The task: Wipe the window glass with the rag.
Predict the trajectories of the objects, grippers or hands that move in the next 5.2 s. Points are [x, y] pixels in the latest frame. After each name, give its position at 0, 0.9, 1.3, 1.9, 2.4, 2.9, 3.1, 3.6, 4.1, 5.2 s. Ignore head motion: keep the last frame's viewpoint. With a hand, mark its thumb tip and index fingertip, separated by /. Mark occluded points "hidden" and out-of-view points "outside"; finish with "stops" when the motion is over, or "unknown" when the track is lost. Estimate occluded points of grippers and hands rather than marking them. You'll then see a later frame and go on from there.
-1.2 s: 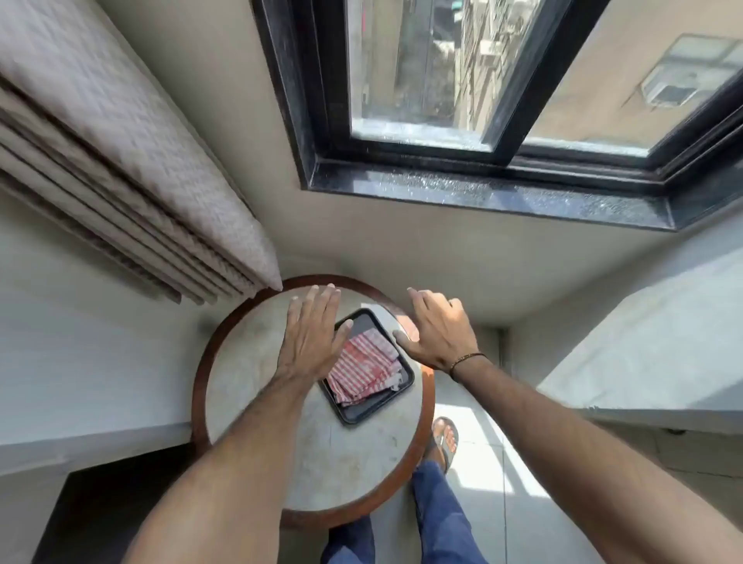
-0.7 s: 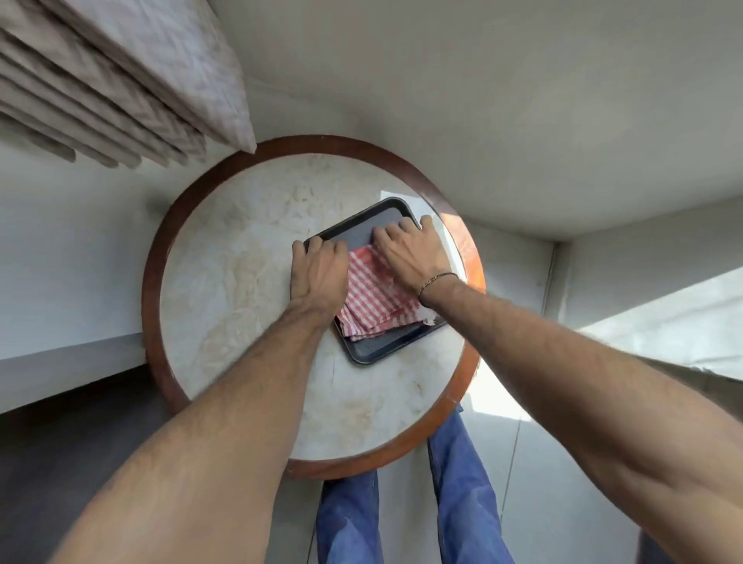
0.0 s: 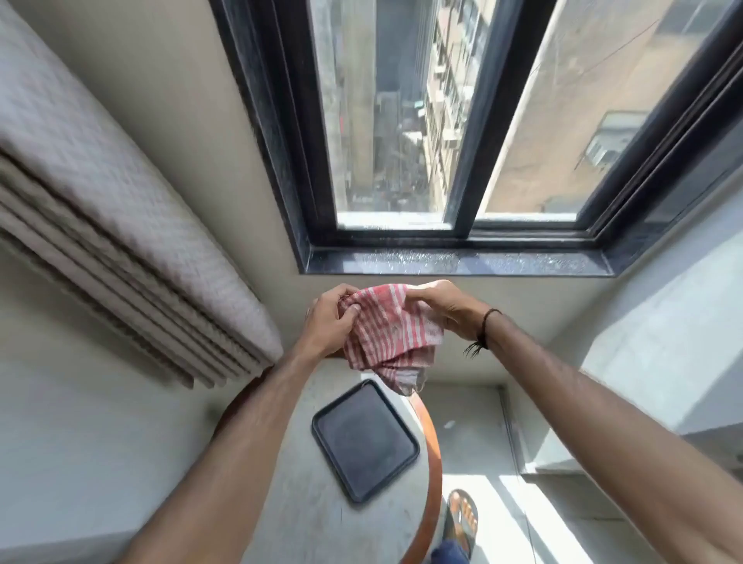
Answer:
red and white checkered rag: [392, 333] outside outside outside outside outside outside outside outside outside
left hand: [355, 308]/[363, 302] outside outside outside outside outside outside outside outside outside
right hand: [400, 299]/[406, 307] outside outside outside outside outside outside outside outside outside

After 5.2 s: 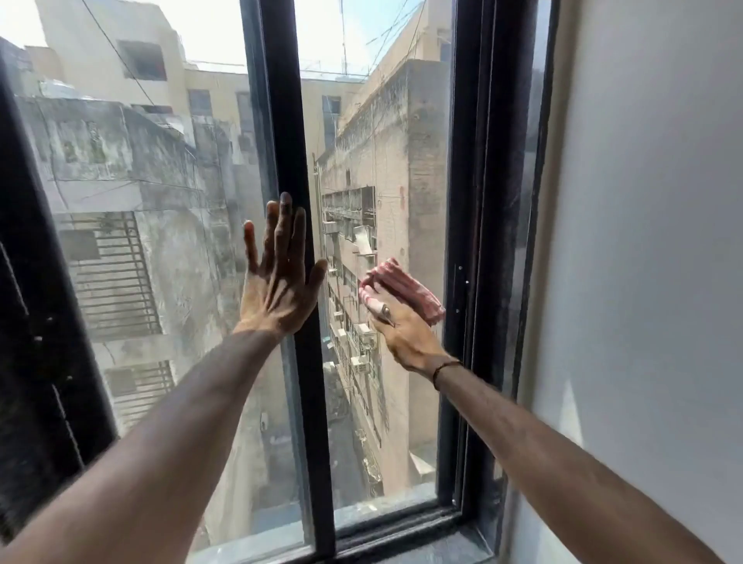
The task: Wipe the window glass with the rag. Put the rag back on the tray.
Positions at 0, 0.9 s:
red and white checkered rag: [399, 292] outside
left hand: [319, 259]/[293, 211] outside
right hand: [372, 324]/[361, 293] outside

